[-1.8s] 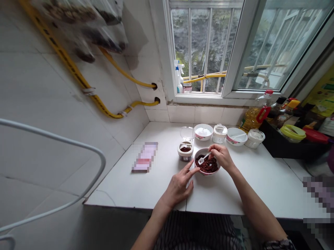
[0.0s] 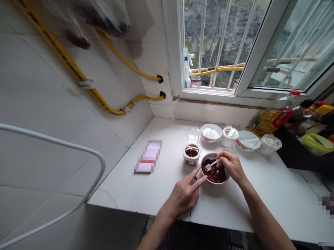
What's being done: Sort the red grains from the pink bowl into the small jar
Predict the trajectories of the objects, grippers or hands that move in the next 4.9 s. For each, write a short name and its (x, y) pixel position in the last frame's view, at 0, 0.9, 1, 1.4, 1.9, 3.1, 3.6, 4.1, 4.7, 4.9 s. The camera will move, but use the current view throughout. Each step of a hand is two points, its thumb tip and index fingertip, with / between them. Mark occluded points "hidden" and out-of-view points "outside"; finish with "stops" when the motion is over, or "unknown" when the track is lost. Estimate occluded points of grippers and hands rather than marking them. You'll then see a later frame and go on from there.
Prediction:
small white plastic spoon: (211, 165) (198, 153) (200, 151) (219, 156) (217, 161) (209, 165) (211, 162) (204, 149) (211, 163) (211, 162)
right hand: (220, 157)/(217, 160) (209, 156)/(203, 158) (213, 154)/(206, 155) (224, 156)/(218, 157) (226, 156)/(221, 159) (218, 159)/(214, 162) (221, 157)/(217, 157) (217, 150)/(212, 148) (219, 157)/(214, 160) (220, 157)/(215, 159)

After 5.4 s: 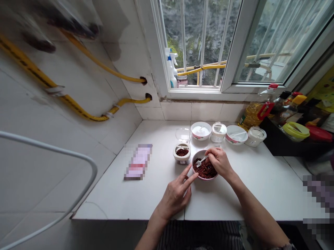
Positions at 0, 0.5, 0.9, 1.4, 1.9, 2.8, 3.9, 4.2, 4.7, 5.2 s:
small white plastic spoon: (201, 161) (204, 159) (204, 159) (195, 146) (204, 157) (202, 159) (203, 158) (203, 158) (201, 160) (203, 158)
right hand: (210, 154)/(205, 158) (212, 152)/(208, 156) (212, 152)/(208, 155) (206, 147)/(202, 145) (213, 152)/(209, 153) (212, 151)/(209, 153) (211, 152)/(206, 155) (211, 152)/(207, 154) (209, 154)/(206, 156) (212, 151)/(209, 152)

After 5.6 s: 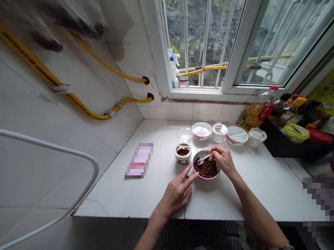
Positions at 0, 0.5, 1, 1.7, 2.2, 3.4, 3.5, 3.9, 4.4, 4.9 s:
small white plastic spoon: (204, 158) (204, 160) (190, 151) (203, 160) (203, 158) (203, 159) (201, 159) (203, 158) (199, 151) (197, 147)
right hand: (213, 152)/(209, 155) (212, 153)/(209, 155) (200, 152)/(194, 153) (211, 153)/(207, 156) (213, 151)/(210, 153) (210, 153)/(206, 157) (208, 154)/(204, 158) (213, 151)/(209, 153) (210, 146)/(207, 147) (210, 148)/(204, 147)

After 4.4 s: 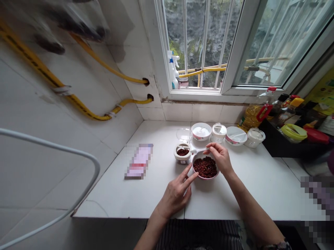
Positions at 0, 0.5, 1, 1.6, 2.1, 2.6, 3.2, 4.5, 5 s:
small white plastic spoon: (198, 151) (197, 147) (201, 159) (203, 159) (201, 161) (196, 147) (203, 161) stops
right hand: (209, 146)/(206, 147) (209, 148)/(204, 147) (208, 153)/(204, 155) (210, 153)/(207, 156) (210, 154)/(206, 155) (206, 147)/(203, 146) (210, 154)/(207, 158) stops

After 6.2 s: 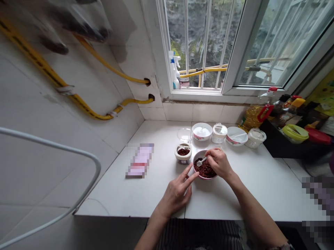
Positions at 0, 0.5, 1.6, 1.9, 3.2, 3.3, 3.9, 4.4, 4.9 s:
small white plastic spoon: (202, 161) (204, 158) (205, 161) (202, 163) (203, 161) (203, 161) (203, 161) (202, 160) (191, 150)
right hand: (209, 155)/(206, 159) (213, 151)/(210, 153) (212, 154)/(208, 158) (210, 156)/(206, 159) (211, 154)/(207, 157) (211, 154)/(207, 157) (211, 154)/(207, 158) (212, 153)/(209, 155) (201, 152)/(195, 154)

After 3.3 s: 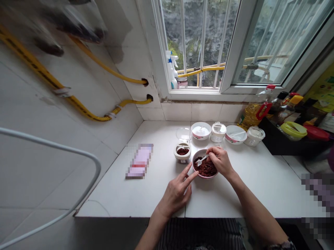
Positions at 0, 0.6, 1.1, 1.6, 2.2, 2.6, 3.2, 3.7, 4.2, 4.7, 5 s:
small white plastic spoon: (202, 160) (202, 160) (202, 159) (189, 150) (201, 160) (201, 160) (203, 158) (199, 150) (201, 151) (204, 158) (204, 158)
right hand: (210, 153)/(206, 156) (210, 153)/(206, 157) (211, 152)/(208, 154) (200, 151)/(194, 153) (208, 154)/(204, 157) (209, 153)/(205, 156) (211, 152)/(207, 155) (210, 146)/(207, 146) (212, 148)/(206, 149) (212, 152)/(208, 155) (212, 152)/(209, 154)

